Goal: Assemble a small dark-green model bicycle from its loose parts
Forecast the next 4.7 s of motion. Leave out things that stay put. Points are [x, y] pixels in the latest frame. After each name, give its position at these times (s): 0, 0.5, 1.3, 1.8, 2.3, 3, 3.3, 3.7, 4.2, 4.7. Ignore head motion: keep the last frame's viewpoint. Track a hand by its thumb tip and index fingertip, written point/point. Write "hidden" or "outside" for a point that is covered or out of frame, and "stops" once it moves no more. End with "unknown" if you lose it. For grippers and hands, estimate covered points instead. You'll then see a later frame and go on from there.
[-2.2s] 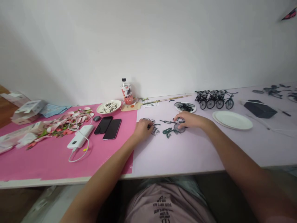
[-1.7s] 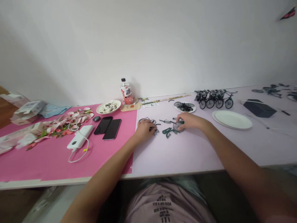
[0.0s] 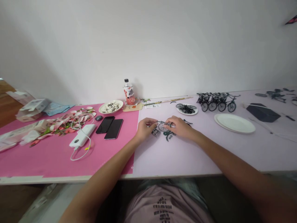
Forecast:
left hand: [158, 123]/[157, 122] [159, 124]/[159, 123] [162, 126]/[159, 125] [163, 127]/[159, 126] [161, 125]/[159, 123] [163, 125]/[162, 128] [163, 126]/[162, 130] [164, 125]/[161, 127] [162, 124]/[160, 121] [160, 122]/[156, 121]
right hand: [164, 126]/[165, 126] [164, 126]/[164, 126] [164, 124]/[164, 126] [164, 124]/[164, 125] [161, 131]/[160, 118] [160, 131]/[163, 122] [161, 132]/[163, 123] [161, 132]/[162, 122] [170, 116]/[165, 117] [165, 119]/[162, 120]

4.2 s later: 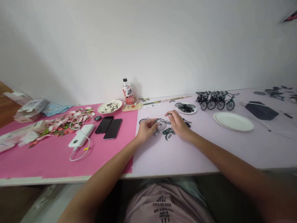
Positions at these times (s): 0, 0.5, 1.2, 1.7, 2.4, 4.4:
left hand: [161, 123]/[160, 120] [159, 122]/[155, 120] [157, 119]/[155, 120] [154, 117]/[153, 118] [155, 118]/[154, 118] [160, 128]/[157, 115]
right hand: [169, 115]/[164, 116] [164, 118]/[161, 119] [161, 122]/[161, 125] [160, 124]/[160, 124] [159, 125]/[161, 126] [161, 122]/[165, 129]

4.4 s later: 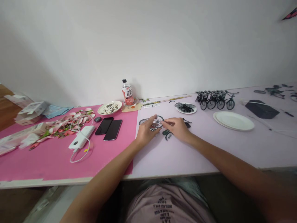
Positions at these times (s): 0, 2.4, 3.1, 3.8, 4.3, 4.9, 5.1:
left hand: [160, 128]/[157, 116] [157, 129]/[159, 131] [152, 119]/[152, 118] [157, 120]/[155, 120] [158, 121]/[156, 122] [158, 122]/[158, 120] [161, 125]/[160, 119]
right hand: [161, 123]/[165, 129] [163, 120]/[164, 124] [165, 116]/[165, 121] [163, 118]/[163, 120] [162, 120]/[163, 124] [161, 122]/[164, 127] [162, 120]/[163, 124]

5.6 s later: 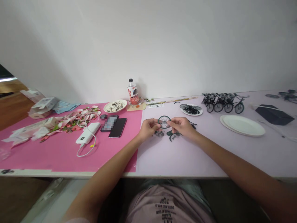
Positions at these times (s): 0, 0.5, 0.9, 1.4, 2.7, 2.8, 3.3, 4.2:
black spoked model bicycle wheel: [148, 122] [148, 122] [148, 122] [148, 122] [151, 116] [154, 117] [160, 120] [162, 121]
left hand: [164, 125]/[162, 123] [164, 127]/[162, 115] [162, 130]/[163, 116] [160, 125]/[161, 114] [151, 116]/[151, 120] [154, 115]/[154, 119] [160, 117]/[161, 122] [167, 125]/[164, 125]
right hand: [166, 122]/[168, 126] [167, 121]/[168, 124] [166, 122]/[167, 126] [167, 120]/[168, 123] [167, 119]/[168, 123] [167, 119]/[168, 122] [168, 121]/[165, 118] [164, 128]/[164, 117]

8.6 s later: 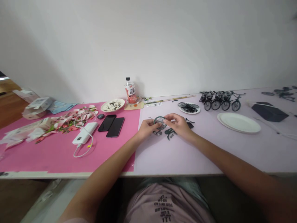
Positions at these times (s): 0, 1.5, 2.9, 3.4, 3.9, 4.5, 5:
black spoked model bicycle wheel: [160, 123] [160, 123] [160, 123] [160, 122] [160, 122] [161, 122] [164, 117]

